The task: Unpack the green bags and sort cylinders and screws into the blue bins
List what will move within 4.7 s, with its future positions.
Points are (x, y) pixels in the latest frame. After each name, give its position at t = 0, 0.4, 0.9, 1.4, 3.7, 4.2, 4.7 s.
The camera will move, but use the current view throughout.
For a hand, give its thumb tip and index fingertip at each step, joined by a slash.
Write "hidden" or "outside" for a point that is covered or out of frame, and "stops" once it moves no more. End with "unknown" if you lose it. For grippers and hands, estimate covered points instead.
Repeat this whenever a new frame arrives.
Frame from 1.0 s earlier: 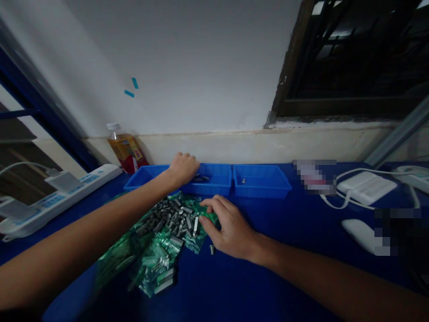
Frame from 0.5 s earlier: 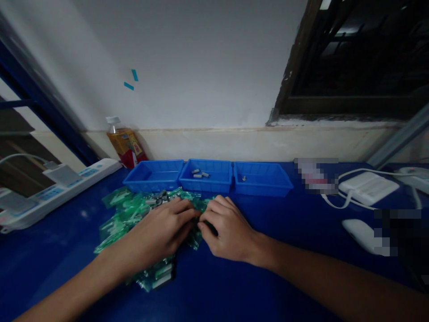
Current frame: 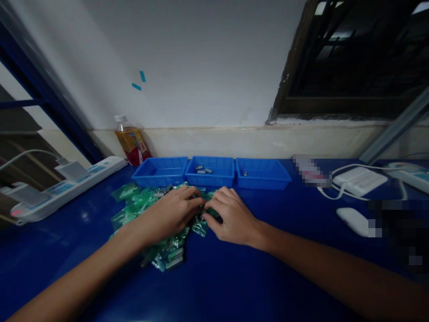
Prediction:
silver metal cylinder: hidden (207, 205) (208, 195) (207, 171) hidden hidden hidden
silver metal cylinder: hidden hidden (221, 226) (221, 226) (219, 225) (217, 202) (206, 194)
left hand: (199, 209)/(202, 210) (204, 206)/(204, 205) (204, 205)/(207, 198) (199, 196)/(200, 186) unknown
right hand: (205, 216)/(208, 213) (206, 209)/(210, 208) (211, 201)/(212, 201) (206, 173)/(208, 172) (222, 231)/(217, 229) (219, 210)/(219, 202) (206, 200)/(205, 194)

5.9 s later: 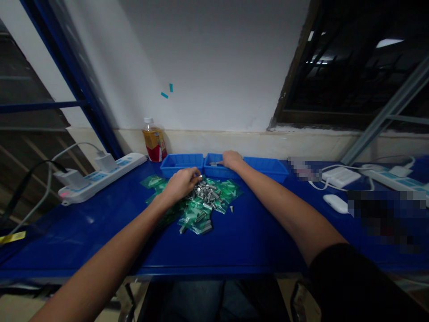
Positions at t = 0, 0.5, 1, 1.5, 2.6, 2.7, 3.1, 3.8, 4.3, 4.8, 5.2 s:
silver metal cylinder: (200, 177) (203, 173) (204, 174) (219, 180) hidden hidden hidden hidden hidden hidden hidden
left hand: (200, 178)/(200, 178) (203, 174)/(203, 174) (205, 176)/(205, 175) (217, 178)/(214, 180) (212, 184)/(211, 184) (213, 184)/(212, 185) (213, 186)/(213, 186) (203, 184)/(205, 186) (204, 177)/(207, 176) (217, 183)/(213, 183) (218, 183)/(218, 180)
right hand: (220, 163)/(224, 160) (220, 162)/(218, 161) (209, 161)/(209, 161) (219, 184)/(218, 182) (226, 164)/(230, 160) (223, 166)/(226, 161) (222, 168)/(224, 166) (225, 167)/(226, 164) (221, 165)/(223, 164) (220, 191)/(218, 187) (221, 184)/(221, 187)

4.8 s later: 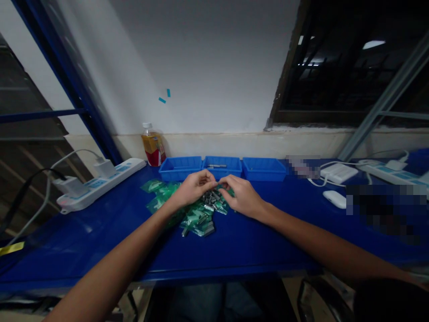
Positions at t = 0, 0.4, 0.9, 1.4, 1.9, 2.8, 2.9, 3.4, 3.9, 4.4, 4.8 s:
left hand: (218, 184)/(213, 184) (219, 184)/(219, 181) (219, 180)/(219, 183) (220, 176)/(220, 183) (207, 193)/(209, 192) (196, 184)/(200, 185) (195, 188)/(200, 189) (192, 191)/(197, 194) (215, 181)/(216, 181) (222, 187)/(223, 183) (221, 182)/(220, 188)
right hand: (221, 192)/(219, 188) (221, 185)/(222, 188) (223, 183)/(222, 183) (225, 177)/(223, 176) (257, 163)/(260, 169) (253, 164)/(254, 167) (257, 164)/(259, 166) (248, 165)/(249, 164) (219, 190)/(219, 184) (225, 186)/(227, 188) (223, 188)/(223, 182)

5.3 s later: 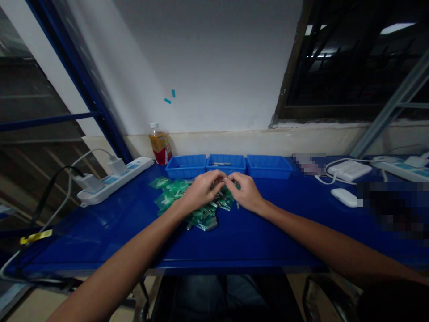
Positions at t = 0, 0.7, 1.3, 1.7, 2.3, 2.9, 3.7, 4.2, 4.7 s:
small silver screw: (225, 179) (241, 164) hidden hidden hidden hidden hidden hidden hidden
left hand: (223, 183)/(226, 181) (216, 180)/(217, 183) (215, 185)/(215, 187) (225, 179)/(223, 187) (224, 185)/(227, 186) (211, 186)/(211, 186) (219, 186)/(221, 184) (226, 191)/(227, 186) (226, 189)/(228, 188)
right hand: (226, 179)/(227, 186) (243, 166)/(245, 168) (232, 184)/(232, 180) (228, 185)/(228, 184) (225, 184)/(229, 190) (265, 163)/(263, 162) (231, 191)/(228, 186) (231, 187)/(232, 192) (232, 186)/(231, 186)

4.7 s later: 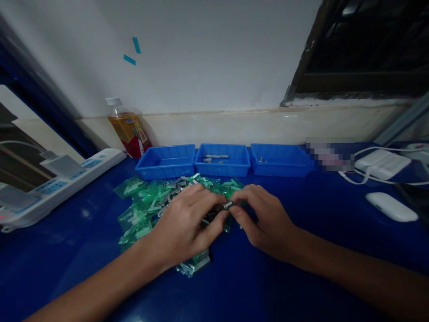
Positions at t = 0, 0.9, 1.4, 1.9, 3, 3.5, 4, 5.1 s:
left hand: (223, 211)/(227, 207) (191, 199)/(192, 196) (200, 194)/(195, 193) (199, 196)/(200, 192) (196, 195)/(199, 192) (227, 206)/(228, 208) (220, 212)/(226, 211) (194, 180)/(195, 179)
right hand: (233, 205)/(232, 204) (273, 158)/(276, 165) (244, 188)/(245, 193) (237, 200)/(237, 201) (234, 206)/(233, 207) (235, 212)/(233, 210) (230, 214)/(227, 199) (271, 154)/(276, 157)

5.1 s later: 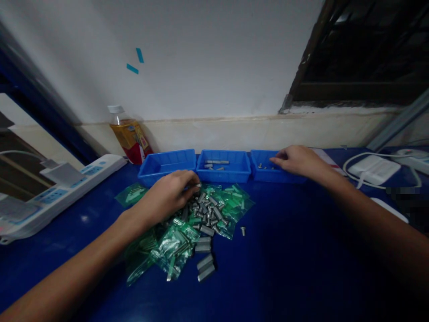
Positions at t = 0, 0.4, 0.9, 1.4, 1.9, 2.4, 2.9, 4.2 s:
silver metal cylinder: hidden (230, 223) (229, 211) (221, 162) (211, 161) (214, 162) (214, 161) hidden
left hand: (197, 188)/(198, 187) (226, 221)/(229, 216) (219, 216)/(224, 213) (209, 204)/(209, 197) (202, 200)/(201, 198) (189, 191)/(195, 190) (190, 195)/(191, 195) (220, 202)/(224, 203)
right hand: (271, 161)/(276, 164) (227, 230)/(221, 227) (227, 218)/(223, 214) (223, 162)/(225, 163) (212, 168)/(214, 161) (212, 160)/(216, 162) (216, 162)/(215, 165) (229, 207)/(229, 206)

